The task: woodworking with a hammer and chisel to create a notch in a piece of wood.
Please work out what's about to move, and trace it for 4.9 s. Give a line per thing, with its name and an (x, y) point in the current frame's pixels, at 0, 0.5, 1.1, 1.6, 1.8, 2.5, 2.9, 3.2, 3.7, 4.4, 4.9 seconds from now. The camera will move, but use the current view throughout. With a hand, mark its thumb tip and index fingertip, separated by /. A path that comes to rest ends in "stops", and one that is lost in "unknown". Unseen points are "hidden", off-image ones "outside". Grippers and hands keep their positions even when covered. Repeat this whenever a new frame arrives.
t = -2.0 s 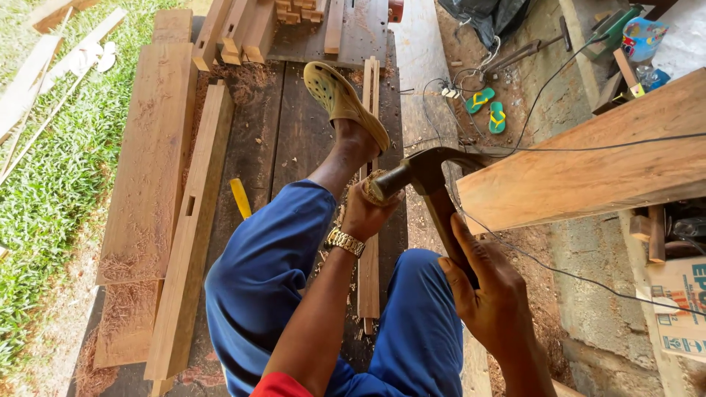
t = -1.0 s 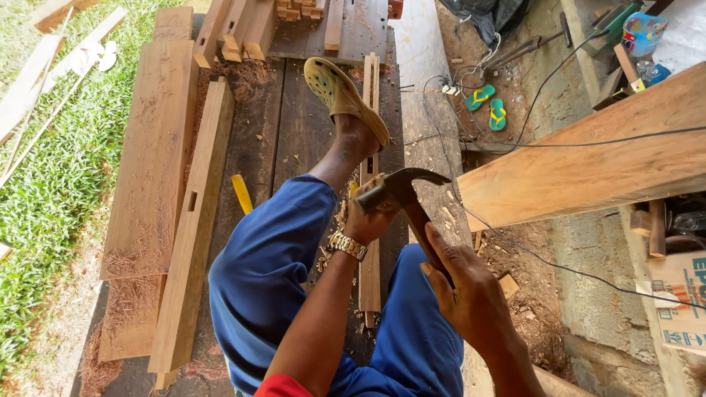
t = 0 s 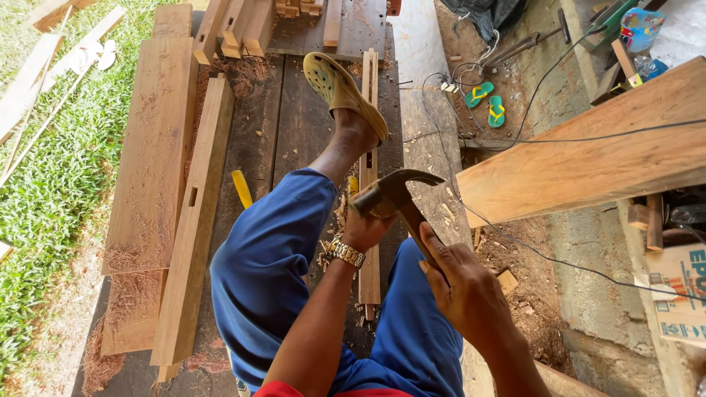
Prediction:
claw hammer with dark wooden handle: (410, 214) (430, 214) (490, 227) (417, 226) (428, 228) (419, 239) (429, 239) (441, 240) (472, 255) (431, 239) (476, 250)
chisel with worn wooden handle: (375, 205) (376, 206) (379, 214) (374, 202) (379, 217) (381, 225) (378, 209) (384, 228) (382, 226) (382, 234) (381, 234)
left hand: (401, 211)/(395, 195) (402, 210)/(393, 196) (407, 222)/(399, 210) (401, 216)/(394, 203) (404, 223)/(398, 209) (410, 232)/(401, 218) (401, 219)/(395, 209) (411, 231)/(403, 219) (409, 242)/(401, 221) (408, 237)/(403, 218) (411, 244)/(404, 225)
right hand: (424, 266)/(428, 223) (439, 274)/(450, 227) (464, 280)/(503, 247) (430, 289)/(437, 241) (439, 290)/(450, 242) (436, 295)/(442, 251) (442, 302)/(450, 255) (450, 302)/(463, 254) (459, 306)/(487, 275) (443, 304)/(454, 255) (472, 313)/(503, 272)

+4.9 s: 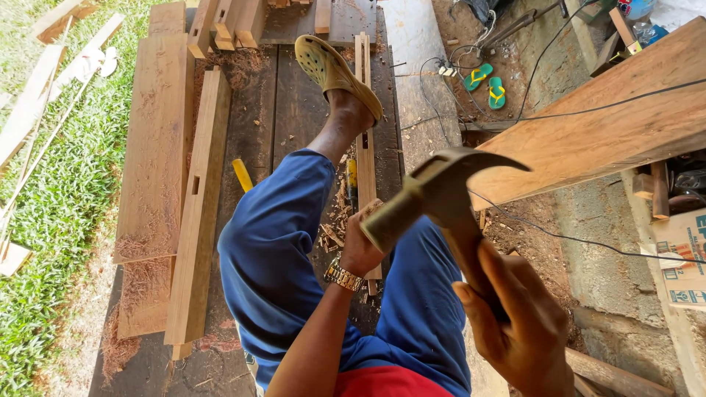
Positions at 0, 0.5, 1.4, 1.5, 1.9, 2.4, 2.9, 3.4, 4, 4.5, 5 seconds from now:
claw hammer with dark wooden handle: (459, 224) (408, 234) (462, 239) (471, 252) (403, 243) (418, 241) (453, 266) (407, 260) (424, 260) (406, 268) (419, 265)
chisel with worn wooden handle: (374, 221) (372, 231) (375, 232) (379, 234) (375, 245) (382, 245) (378, 245) (373, 232) (382, 260) (377, 251) (380, 259)
left hand: (404, 228)/(397, 210) (402, 230)/(395, 216) (405, 242)/(397, 226) (405, 249)/(395, 233) (400, 240)/(392, 230) (405, 249)/(397, 230) (407, 253)/(395, 244) (404, 233)/(392, 231) (402, 257)/(394, 241) (408, 247)/(397, 240) (398, 258)/(391, 241)
right hand: (458, 286)/(484, 242) (429, 294)/(427, 243) (459, 297)/(483, 259) (455, 298)/(480, 267) (429, 304)/(426, 254) (439, 301)/(440, 253) (451, 315)/(471, 285) (431, 323)/(430, 276) (442, 323)/(448, 275) (434, 329)/(424, 277) (441, 325)/(443, 275)

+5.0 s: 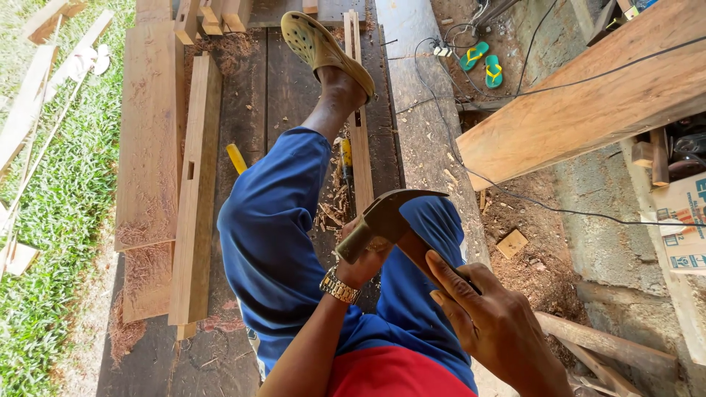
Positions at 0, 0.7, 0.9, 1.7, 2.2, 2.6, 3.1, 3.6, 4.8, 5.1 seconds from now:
claw hammer with dark wooden handle: (409, 243) (401, 252) (406, 257) (444, 257) (449, 263) (455, 265) (459, 267) (462, 267) (411, 21) (372, 81)
chisel with worn wooden handle: (375, 243) (373, 240) (370, 234) (384, 238) (379, 64) (383, 81) (378, 86) (376, 83) (367, 85) (360, 88)
left hand: (393, 241)/(385, 224) (403, 244)/(395, 228) (401, 235)/(389, 232) (409, 242)/(394, 241) (399, 74)/(375, 53) (396, 93)/(393, 82) (390, 98)/(387, 88) (389, 96)/(384, 89) (381, 98)/(377, 84) (377, 100)/(371, 89)
right hand: (434, 301)/(433, 250) (432, 308)/(428, 262) (433, 310)/(434, 261) (434, 299)/(446, 286) (438, 297)/(452, 291) (443, 300)/(457, 289) (447, 301)/(462, 287) (450, 302)/(465, 290) (398, 83)/(429, 16) (385, 132)/(385, 81)

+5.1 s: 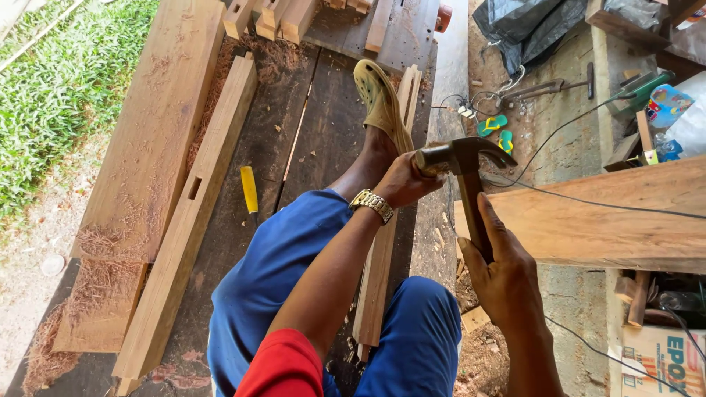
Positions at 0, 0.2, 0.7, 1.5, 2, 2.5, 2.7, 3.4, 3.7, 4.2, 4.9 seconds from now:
claw hammer with dark wooden handle: (470, 187) (474, 194) (496, 203) (456, 198) (482, 208) (584, 212) (496, 218) (478, 234) (511, 239) (452, 243) (479, 263)
chisel with worn wooden handle: (429, 161) (434, 160) (434, 167) (421, 176) (425, 177) (427, 190) (426, 190) (418, 195) (422, 206) (413, 212) (414, 218)
left hand: (443, 181)/(440, 166) (443, 184)/(441, 166) (443, 187)/(441, 170) (439, 194)/(438, 180) (436, 199)/(433, 185) (437, 213)/(437, 195) (437, 213)/(439, 195) (434, 218)/(434, 199) (434, 228)/(436, 206) (433, 230)/(437, 203) (431, 242)/(431, 221)
right hand: (462, 244)/(486, 196) (461, 249)/(490, 203) (477, 266)/(514, 218) (452, 252)/(473, 203) (464, 270)/(498, 220) (516, 274)/(586, 237) (474, 271)/(506, 240) (463, 295)/(497, 246) (486, 305)/(533, 257) (449, 304)/(469, 253) (465, 325)/(500, 278)

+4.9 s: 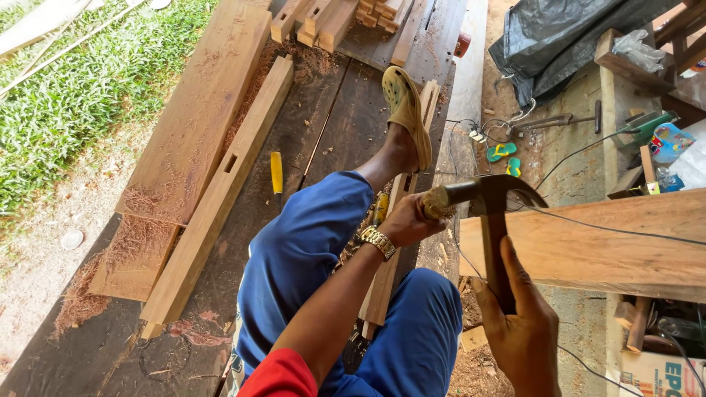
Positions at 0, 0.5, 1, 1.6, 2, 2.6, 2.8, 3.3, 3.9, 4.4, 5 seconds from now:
claw hammer with dark wooden handle: (493, 227) (506, 234) (478, 241) (533, 251) (458, 248) (475, 255) (504, 257) (449, 264) (477, 278) (504, 285) (456, 289)
chisel with worn wooden handle: (431, 205) (436, 213) (432, 207) (433, 224) (421, 227) (425, 231) (424, 235) (416, 237) (432, 234) (432, 253) (422, 250)
left hand: (446, 227)/(447, 209) (447, 234)/(447, 217) (445, 230)/(447, 207) (444, 246)/(446, 226) (443, 243)/(442, 228) (439, 253)/(439, 231) (438, 257)/(441, 235) (435, 261)/(435, 244) (446, 254)/(449, 236) (443, 275)/(447, 256) (438, 275)/(443, 248)
right hand: (478, 283)/(511, 239) (480, 284)/(514, 253) (468, 295)/(495, 251) (505, 310)/(551, 270) (454, 304)/(474, 255) (466, 316)/(496, 269) (486, 321)/(523, 276) (446, 323)/(465, 270) (462, 335)/(496, 293) (482, 345)/(525, 303) (447, 347)/(474, 300)

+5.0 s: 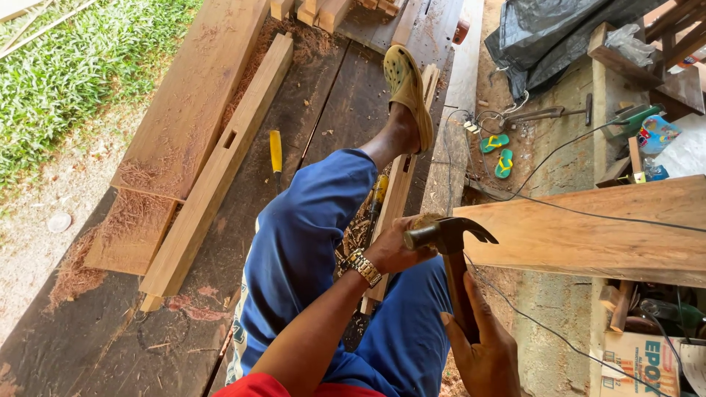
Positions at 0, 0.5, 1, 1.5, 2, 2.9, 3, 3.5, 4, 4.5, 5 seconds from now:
claw hammer with dark wooden handle: (455, 262) (480, 269) (564, 293) (451, 267) (470, 271) (445, 275) (449, 274) (467, 284) (475, 286) (498, 288) (509, 292)
chisel with worn wooden handle: (421, 229) (420, 233) (422, 238) (415, 239) (420, 239) (410, 254) (411, 252) (421, 244) (419, 255) (417, 256) (419, 267)
left hand: (436, 253)/(442, 228) (433, 257)/(438, 229) (434, 260)/(438, 240) (431, 264)/(436, 237) (434, 262)/(438, 238) (431, 276)/(434, 251) (429, 274)/(431, 254) (440, 266)/(445, 244) (431, 277)/(437, 251) (431, 276)/(435, 256) (429, 286)/(434, 266)
right hand: (445, 317)/(472, 272) (462, 322)/(497, 280) (511, 325)/(558, 287) (444, 323)/(467, 276) (458, 325)/(489, 281) (460, 325)/(484, 286) (445, 331)/(465, 283) (456, 338)/(486, 292) (461, 342)/(494, 298) (477, 346)/(519, 305) (484, 348)/(530, 308)

